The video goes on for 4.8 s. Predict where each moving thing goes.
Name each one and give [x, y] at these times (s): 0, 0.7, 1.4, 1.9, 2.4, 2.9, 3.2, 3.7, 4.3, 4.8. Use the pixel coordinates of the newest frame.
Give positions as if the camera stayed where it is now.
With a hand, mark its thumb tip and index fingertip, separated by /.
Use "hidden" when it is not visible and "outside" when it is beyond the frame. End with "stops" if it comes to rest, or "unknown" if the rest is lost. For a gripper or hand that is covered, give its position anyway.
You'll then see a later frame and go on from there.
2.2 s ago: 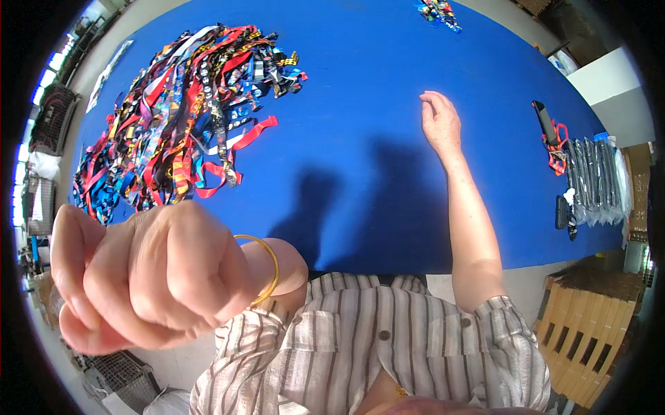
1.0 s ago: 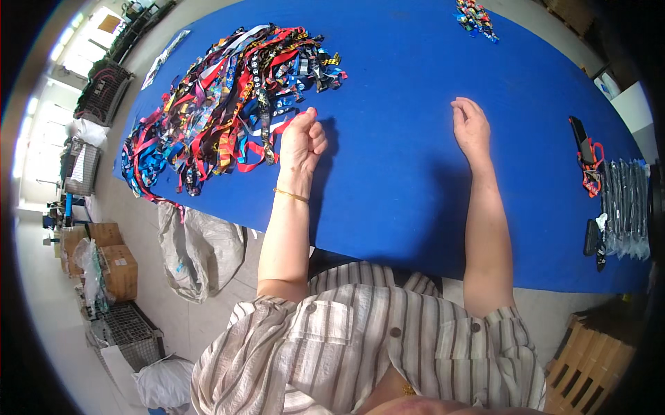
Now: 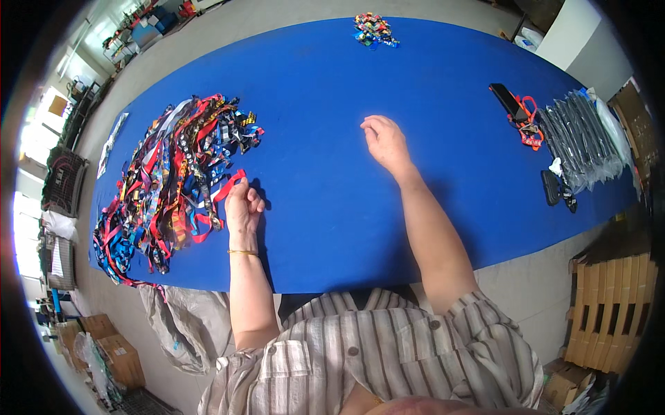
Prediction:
red and yellow patterned ribbon: hidden hidden hidden hidden [203, 158] [284, 172] [301, 167] [305, 167] [365, 127] [351, 129]
left hand: [242, 177]/[245, 183] [243, 180]/[246, 184] [192, 181]/[183, 180] [182, 181]/[180, 184] [223, 174]/[215, 180] [319, 167]/[313, 166] [338, 162]/[333, 159] [332, 161]/[326, 160] [304, 159]/[305, 151] [287, 148]/[293, 148]

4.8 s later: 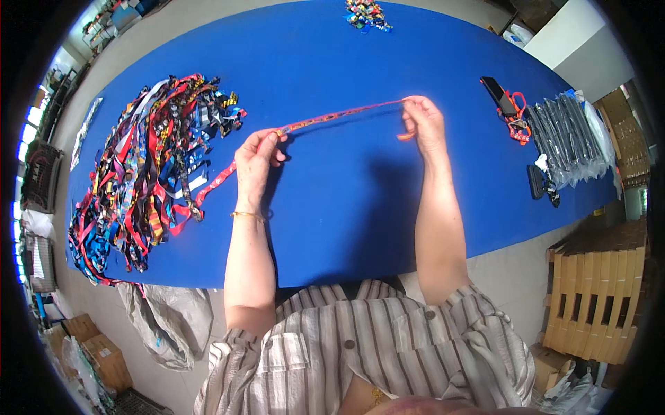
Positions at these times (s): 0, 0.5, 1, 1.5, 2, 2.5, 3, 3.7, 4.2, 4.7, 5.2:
red and yellow patterned ribbon: [341, 114] [343, 124] [343, 137] [346, 136] [346, 136] [346, 136] [339, 137] [323, 156] [344, 146] [338, 163] [326, 165]
left hand: [272, 133]/[277, 132] [253, 137]/[256, 142] [252, 143]/[247, 145] [253, 140]/[241, 133] [267, 145]/[262, 142] [263, 142]/[260, 140] [298, 147]/[299, 141] [308, 139]/[309, 137] [327, 137]/[329, 141] [324, 143]/[326, 143] [320, 141]/[325, 137]
right hand: [406, 101]/[404, 100] [428, 106]/[432, 105] [434, 126]/[438, 125] [414, 107]/[415, 105] [406, 121]/[412, 119] [411, 112]/[412, 111] [326, 133]/[327, 130] [316, 146]/[316, 149] [349, 121]/[340, 125] [333, 136]/[332, 137] [327, 141]/[327, 140]

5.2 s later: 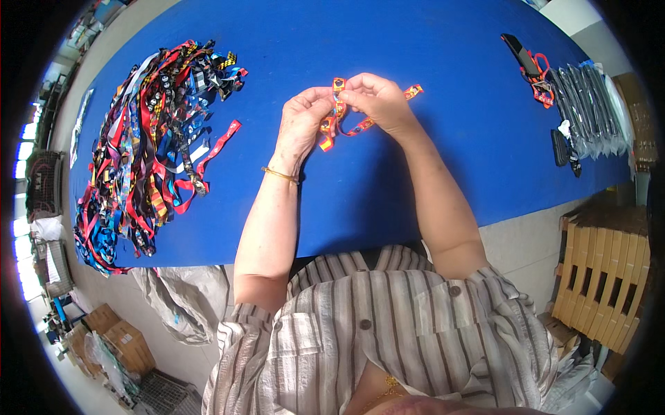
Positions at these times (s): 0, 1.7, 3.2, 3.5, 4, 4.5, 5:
red and yellow patterned ribbon: [341, 120] [326, 100] [338, 101] [335, 101] [334, 96] [335, 89] [331, 100]
left hand: [333, 93]/[339, 90] [294, 81]/[303, 84] [325, 91]/[336, 94] [324, 89]/[334, 92] [308, 81]/[317, 78] [296, 78]/[307, 77] [298, 80]/[313, 84]
right hand: [341, 94]/[341, 92] [333, 117]/[334, 109] [345, 86]/[343, 89] [343, 86]/[341, 85] [366, 70]/[362, 72] [369, 69]/[365, 72] [357, 76]/[353, 78]

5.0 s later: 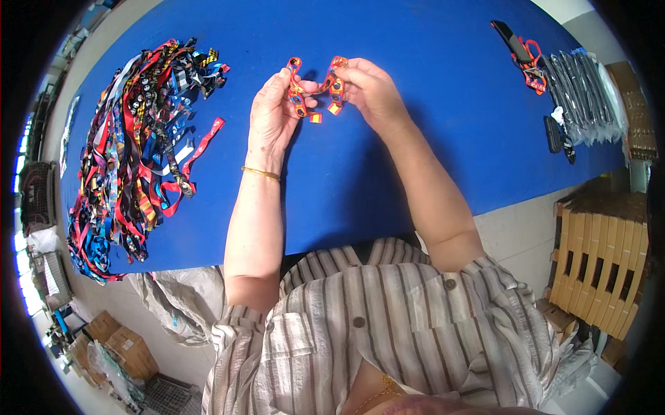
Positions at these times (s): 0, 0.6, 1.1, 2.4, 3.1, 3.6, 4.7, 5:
red and yellow patterned ribbon: [316, 91] [317, 91] [316, 96] [319, 90] [325, 107] [330, 107] [312, 97] [318, 95]
left hand: [281, 72]/[297, 76] [283, 72]/[298, 73] [285, 74]/[302, 78] [301, 78]/[301, 70] [325, 89]/[323, 85] [328, 90]/[326, 91] [310, 94]/[300, 98] [317, 98]/[302, 101]
right hand: [342, 66]/[338, 68] [336, 68]/[333, 73] [333, 74]/[330, 78] [327, 80]/[324, 86] [326, 90]/[328, 95] [327, 83]/[327, 92] [324, 103]/[324, 89] [330, 99]/[323, 81]

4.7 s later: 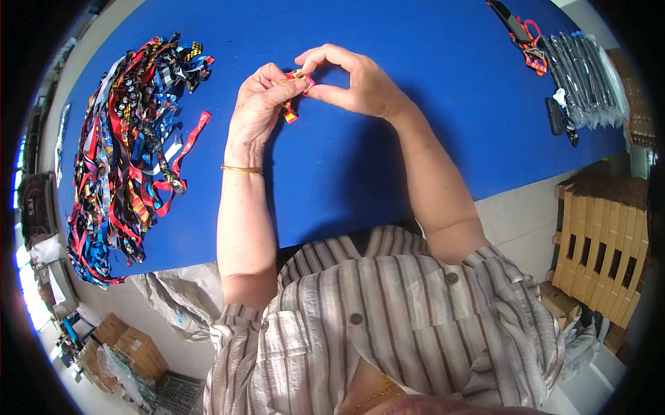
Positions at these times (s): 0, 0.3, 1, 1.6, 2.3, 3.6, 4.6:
red and yellow patterned ribbon: [299, 83] [306, 80] [305, 73] [318, 77] [325, 58] [307, 70] [331, 92]
left hand: [297, 80]/[286, 85] [304, 83]/[288, 88] [301, 76]/[289, 80] [314, 80]/[308, 80] [312, 75]/[316, 58] [288, 61]/[292, 62] [334, 90]/[326, 85]
right hand: [312, 88]/[311, 74] [319, 83]/[310, 66] [312, 66]/[310, 65] [321, 62]/[322, 71] [342, 38]/[341, 39] [320, 58]/[315, 57] [316, 74]/[314, 70]

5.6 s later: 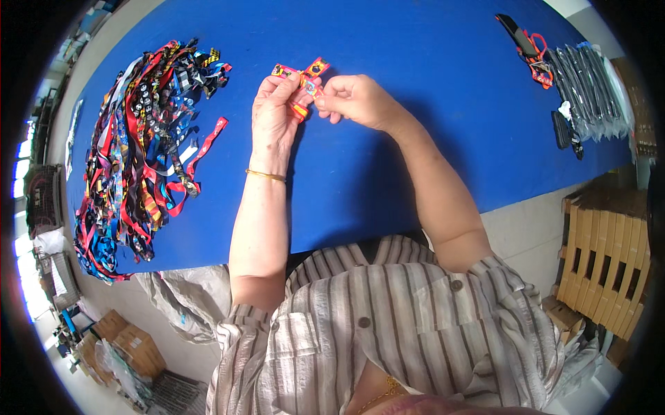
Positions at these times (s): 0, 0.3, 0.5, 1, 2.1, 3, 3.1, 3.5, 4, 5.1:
red and yellow patterned ribbon: [306, 83] [312, 84] [313, 84] [322, 87] [320, 82] [324, 74] [323, 76] [314, 78] [332, 90] [326, 87]
left hand: [288, 73]/[290, 80] [296, 75]/[294, 80] [300, 77]/[299, 82] [315, 81]/[313, 82] [307, 74]/[307, 82] [294, 73]/[293, 74] [311, 74]/[312, 73] [309, 74]/[317, 77] [327, 87]/[330, 91] [317, 80]/[321, 87]
right hand: [317, 100]/[321, 105] [327, 80]/[324, 80] [332, 76]/[329, 75] [341, 73]/[337, 70] [331, 73]/[329, 76] [334, 67]/[336, 73] [333, 69]/[336, 75] [335, 66]/[327, 66] [331, 77]/[330, 78] [337, 78]/[335, 74]

